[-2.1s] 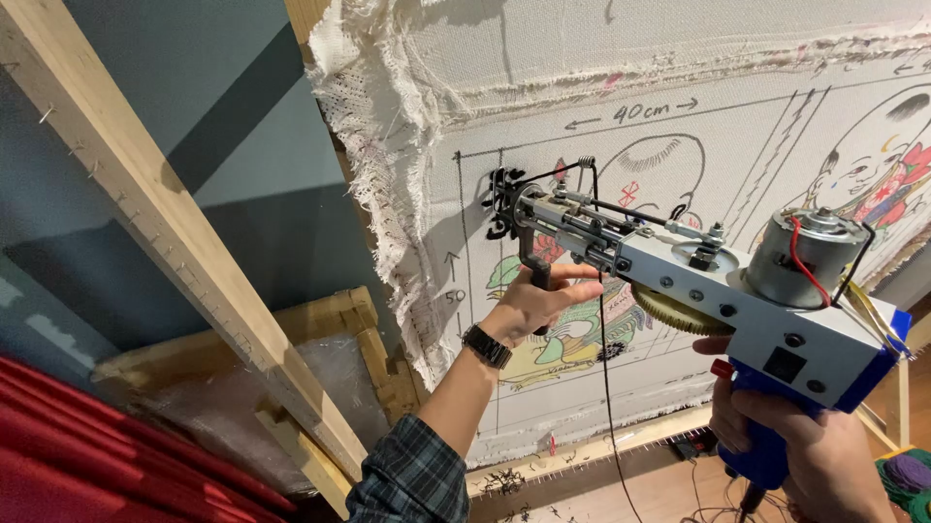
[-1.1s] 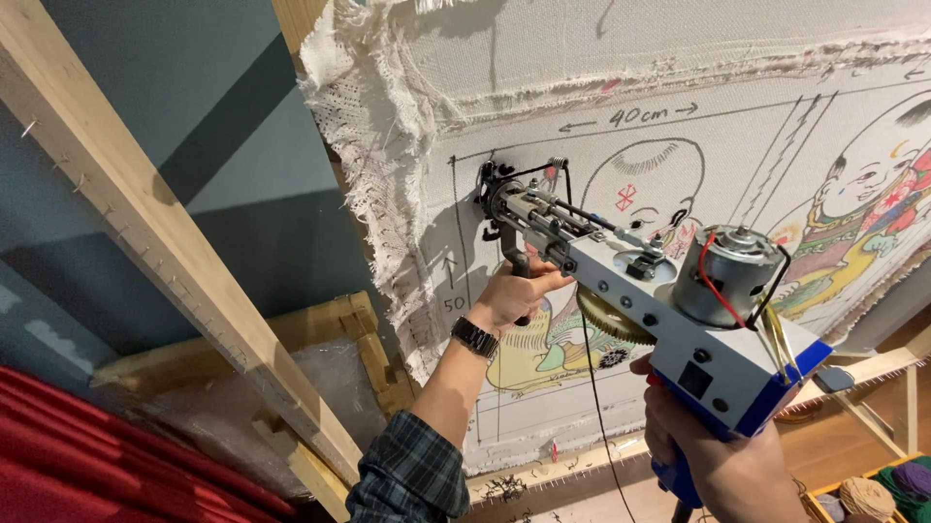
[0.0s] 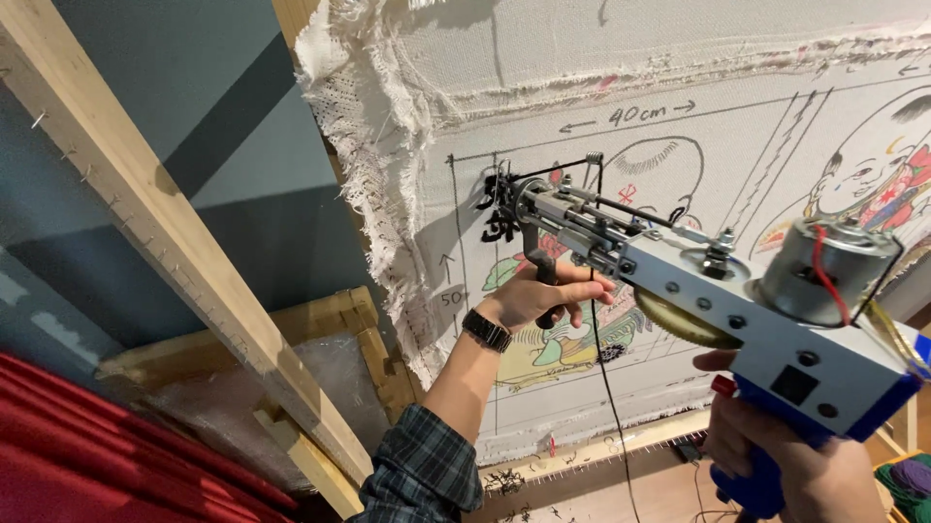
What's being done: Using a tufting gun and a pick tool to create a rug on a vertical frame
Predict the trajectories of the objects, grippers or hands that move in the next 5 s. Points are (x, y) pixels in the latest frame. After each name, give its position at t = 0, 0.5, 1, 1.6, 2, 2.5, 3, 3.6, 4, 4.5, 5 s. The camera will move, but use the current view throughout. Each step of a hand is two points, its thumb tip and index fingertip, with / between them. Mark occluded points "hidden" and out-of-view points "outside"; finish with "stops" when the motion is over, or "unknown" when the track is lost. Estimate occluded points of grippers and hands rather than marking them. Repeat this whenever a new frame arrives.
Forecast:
silver and blue tufting gun: (742, 309) (816, 314) (807, 312) (744, 321) (739, 313) (726, 306) (668, 307) (646, 305) (667, 287) (763, 305) (836, 322)
gold tweezer-like pick tool: (893, 337) hidden hidden (889, 352) (885, 337) (863, 327) (782, 339) (753, 339) (780, 311) (913, 329) hidden
left hand: (597, 291)/(614, 290) (518, 210)/(530, 222) (549, 276)/(558, 277) (607, 301)/(608, 295) (604, 305)/(599, 309) (597, 301)/(593, 300) (576, 283)/(565, 298) (561, 273)/(547, 278) (569, 265)/(553, 280) (612, 294)/(620, 300) (572, 267)/(565, 238)
right hand: (714, 388)/(695, 362) (794, 411)/(754, 367) (795, 415)/(752, 370) (733, 415)/(707, 372) (726, 410)/(698, 365) (706, 392)/(684, 355) (654, 392)/(639, 356) (628, 380)/(617, 362) (643, 371)/(627, 346) (739, 407)/(717, 363) (851, 464)/(812, 413)

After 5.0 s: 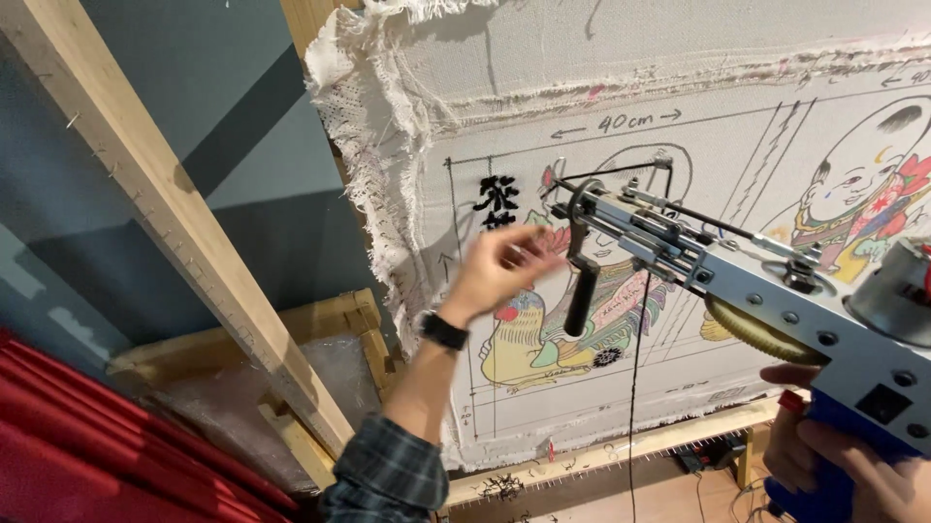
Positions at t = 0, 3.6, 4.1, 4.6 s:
silver and blue tufting gun: (815, 317) hidden (770, 342) (764, 355)
left hand: (558, 260)/(554, 234) (491, 192)/(485, 168) (501, 195)/(476, 151) (508, 218)/(480, 144)

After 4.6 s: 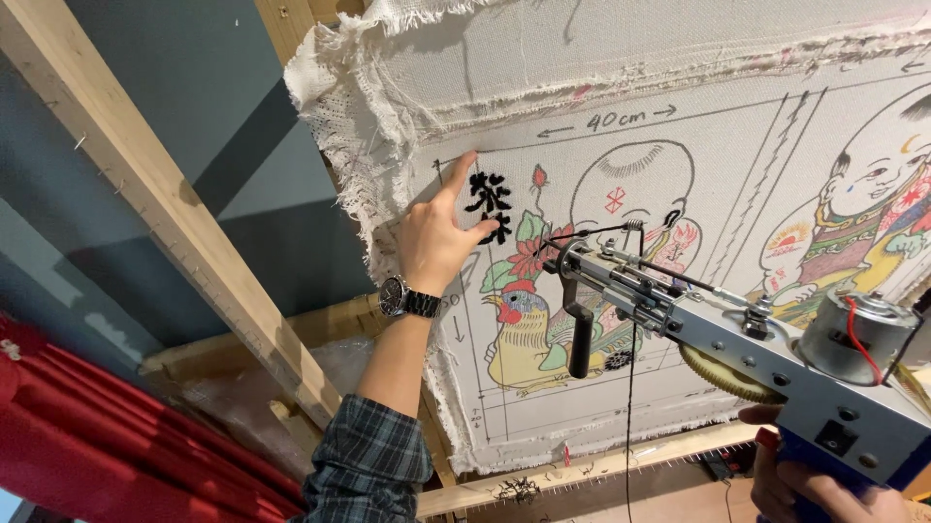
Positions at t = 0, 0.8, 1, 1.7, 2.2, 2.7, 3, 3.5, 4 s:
silver and blue tufting gun: (774, 360) (698, 395) (695, 409) (655, 389) (591, 378) (519, 378) (508, 386) (518, 408) (513, 414)
gold tweezer-like pick tool: hidden (830, 419) (825, 421) (769, 364) (691, 344) (708, 186) (548, 196) (526, 176) (531, 172)
left hand: (498, 224)/(467, 152) (591, 396)/(568, 376) (591, 399)/(560, 414) (524, 415)/(523, 402) (489, 423)/(484, 416) (436, 425)/(440, 446) (433, 431)/(426, 452) (436, 452)/(435, 461) (439, 463)/(426, 465)
right hand: (917, 477)/(867, 421) (744, 492)/(727, 479) (761, 499)/(737, 492) (784, 454)/(803, 359) (700, 353)/(691, 353) (691, 224)/(683, 213) (519, 211)/(519, 208) (504, 183)/(502, 178) (508, 181)/(505, 173)

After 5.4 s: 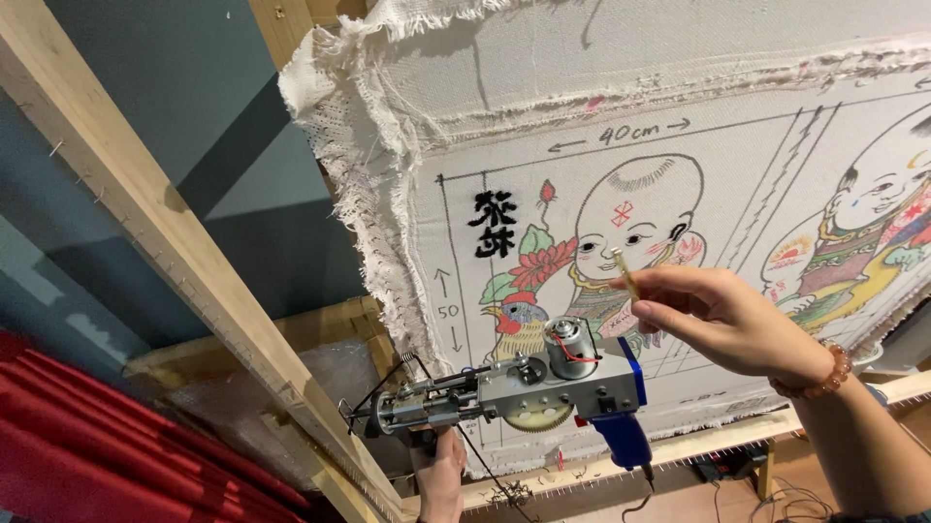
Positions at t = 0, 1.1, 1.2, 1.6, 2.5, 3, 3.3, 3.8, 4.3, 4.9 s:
silver and blue tufting gun: (531, 392) (573, 383) (577, 387) (565, 399) (497, 397) (503, 425) (526, 418) (594, 439) (654, 469) (786, 497)
gold tweezer-like pick tool: (627, 279) (656, 359) (661, 361) (655, 363) (569, 349) (586, 384) (617, 388) (696, 423) (774, 473) outside
left hand: (451, 420)/(451, 464) (475, 430)/(485, 439) (477, 429)/(486, 451) (468, 441)/(473, 452) (415, 453)/(422, 486) (426, 463)/(426, 498) (445, 446)/(448, 478) (490, 445)/(502, 470) (535, 461)/(536, 478) (639, 453)/(633, 453)
right hand: (641, 312)/(615, 294) (650, 372)/(640, 355) (656, 380)/(646, 360) (661, 352)/(650, 350) (525, 261)/(528, 262) (588, 353)/(576, 350) (665, 440)/(634, 386) (644, 491)/(650, 486) outside outside

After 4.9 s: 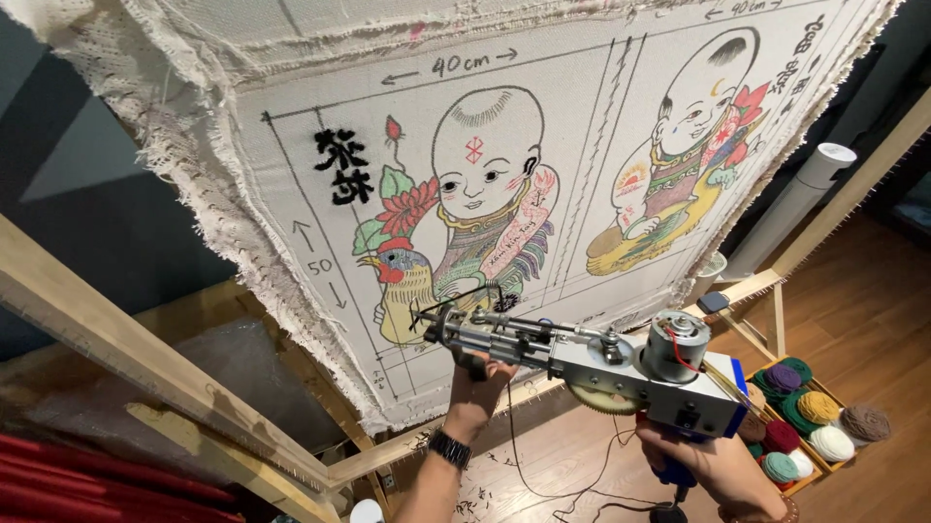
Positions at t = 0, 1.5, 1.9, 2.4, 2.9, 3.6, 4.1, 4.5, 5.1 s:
silver and blue tufting gun: (618, 375) (639, 296) (618, 290) (607, 287) (605, 288) (595, 280) (570, 268) (565, 274) (619, 299)
gold tweezer-like pick tool: (727, 388) (729, 333) (695, 343) (680, 346) (677, 347) (662, 335) (622, 320) (617, 329) (695, 370)
left hand: (513, 366)/(508, 368) (543, 284)/(541, 275) (532, 275)/(529, 278) (530, 267)/(527, 272) (529, 266)/(526, 271) (524, 260)/(521, 265) (512, 248)/(512, 258) (514, 257)/(509, 249) (534, 275)/(539, 273)
right hand: (637, 429)/(655, 447) (642, 344)/(667, 324) (621, 342)/(645, 304) (623, 342)/(633, 308) (648, 356)/(653, 353) (649, 362)/(655, 346) (589, 330)/(599, 311) (607, 349)/(616, 347) (642, 358)/(652, 323)

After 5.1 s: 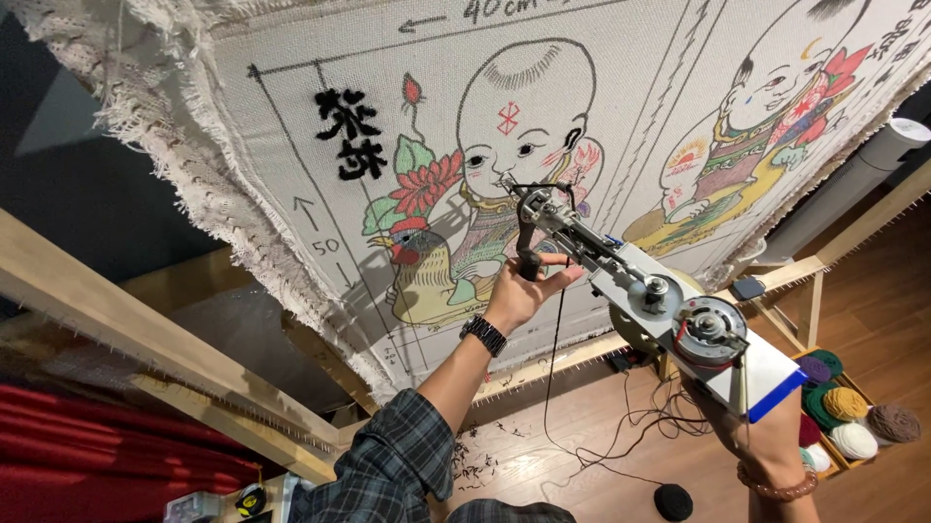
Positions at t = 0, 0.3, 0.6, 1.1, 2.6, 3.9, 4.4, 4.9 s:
silver and blue tufting gun: (660, 305) (641, 294) (638, 289) (638, 289) (588, 267) (588, 266) (583, 269) (592, 260)
gold tweezer-like pick tool: (745, 395) (718, 373) (712, 367) (713, 369) (627, 335) (634, 337) (627, 340) (646, 331)
left hand: (562, 267)/(568, 264) (558, 267)/(558, 259) (549, 259)/(554, 253) (547, 256)/(554, 252) (505, 225)/(519, 225) (512, 239)/(519, 231) (502, 216)/(508, 217) (529, 231)/(528, 218)
right hand: (685, 379)/(700, 338) (701, 377)/(728, 344) (667, 365)/(678, 324) (668, 363)/(682, 320) (636, 326)/(635, 315) (637, 340)/(623, 295) (645, 330)/(629, 281) (625, 331)/(629, 307)

